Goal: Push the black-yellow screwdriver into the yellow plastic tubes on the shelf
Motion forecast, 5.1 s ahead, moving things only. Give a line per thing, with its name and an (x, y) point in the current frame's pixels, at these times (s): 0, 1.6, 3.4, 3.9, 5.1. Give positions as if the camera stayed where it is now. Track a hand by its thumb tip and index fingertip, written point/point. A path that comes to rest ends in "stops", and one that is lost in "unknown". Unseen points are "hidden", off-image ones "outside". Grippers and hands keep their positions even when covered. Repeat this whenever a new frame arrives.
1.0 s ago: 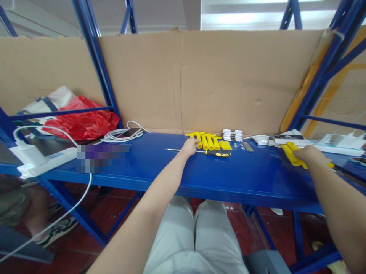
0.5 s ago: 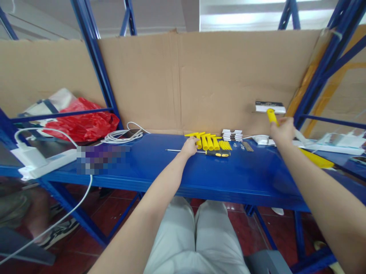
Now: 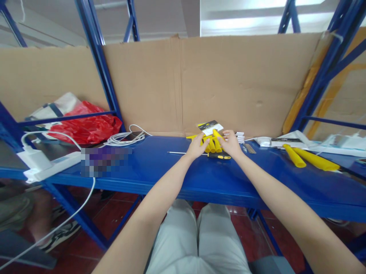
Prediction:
yellow T-shaped scraper handle: (217, 135) (184, 133) (184, 137) (185, 138) (190, 146)
black-and-white cardboard blade sleeve: (210, 127) (206, 135) (255, 141) (258, 139) (258, 139)
left hand: (208, 139)/(208, 132) (192, 129)/(193, 126) (190, 138)/(188, 132) (191, 138)/(189, 133) (193, 138)/(193, 133)
right hand: (216, 135)/(221, 132) (214, 133)/(220, 142) (254, 146)/(252, 146) (248, 147)/(249, 150) unknown

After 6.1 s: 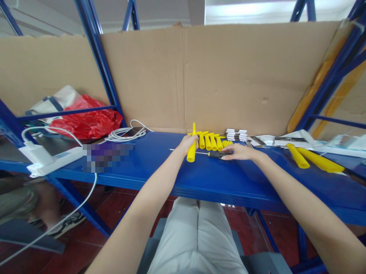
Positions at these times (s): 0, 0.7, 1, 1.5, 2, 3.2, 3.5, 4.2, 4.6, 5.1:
black-yellow screwdriver: (213, 155) (242, 133) (250, 130) (249, 131) (250, 132) (247, 136) (246, 133) (245, 136) stops
right hand: (220, 158)/(219, 155) (254, 133)/(248, 125) (262, 130)/(257, 122) (261, 131)/(257, 123) (258, 133)/(257, 128) (253, 136)/(254, 130) (253, 135)/(254, 126) (251, 139)/(251, 135) (250, 142)/(249, 140) (250, 142)/(250, 137)

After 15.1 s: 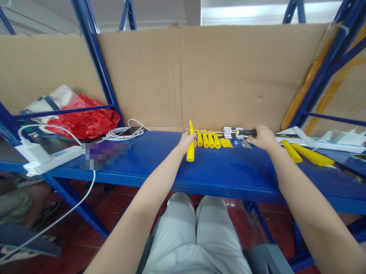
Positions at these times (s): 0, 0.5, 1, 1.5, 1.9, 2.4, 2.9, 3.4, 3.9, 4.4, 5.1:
yellow T-shaped scraper handle: (191, 145) (191, 145) (191, 145) (191, 145) (191, 145) (191, 145) (192, 145) (196, 149) (203, 153) (204, 152) (199, 148)
black-yellow screwdriver: (241, 132) (241, 134) (242, 135) (241, 135) (242, 134) (243, 136) (234, 141) (214, 149) stops
left hand: (196, 137)/(195, 134) (196, 138)/(196, 134) (196, 138)/(196, 134) (196, 138)/(197, 134) (196, 138)/(197, 134) (195, 137)/(194, 133) (197, 138)/(197, 133) (205, 142)/(207, 137) (212, 147)/(215, 142) (214, 148)/(217, 142) (205, 141)/(205, 137)
right hand: (248, 136)/(248, 131) (247, 137)/(249, 133) (246, 139)/(251, 134) (247, 137)/(248, 134) (247, 138)/(248, 135) (248, 137)/(251, 134) (240, 143)/(240, 139) (217, 152)/(217, 148) (217, 141)/(216, 141) (220, 140)/(218, 142) (245, 142)/(242, 143)

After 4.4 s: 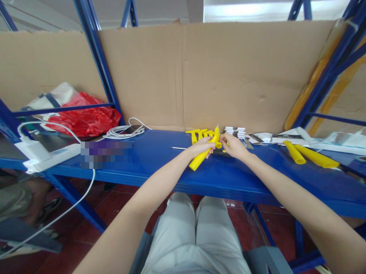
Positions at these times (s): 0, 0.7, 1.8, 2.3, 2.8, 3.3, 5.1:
yellow T-shaped scraper handle: (205, 152) (200, 148) (211, 142) (202, 141) (194, 141) (186, 141) (191, 147)
left hand: (216, 148)/(218, 142) (206, 141)/(207, 137) (220, 136)/(219, 134) unknown
right hand: (222, 140)/(219, 142) (247, 142)/(244, 143) (245, 145)/(243, 144) (246, 144)/(244, 142) (247, 143)/(245, 143) (250, 150)/(250, 152) (221, 157)/(223, 154)

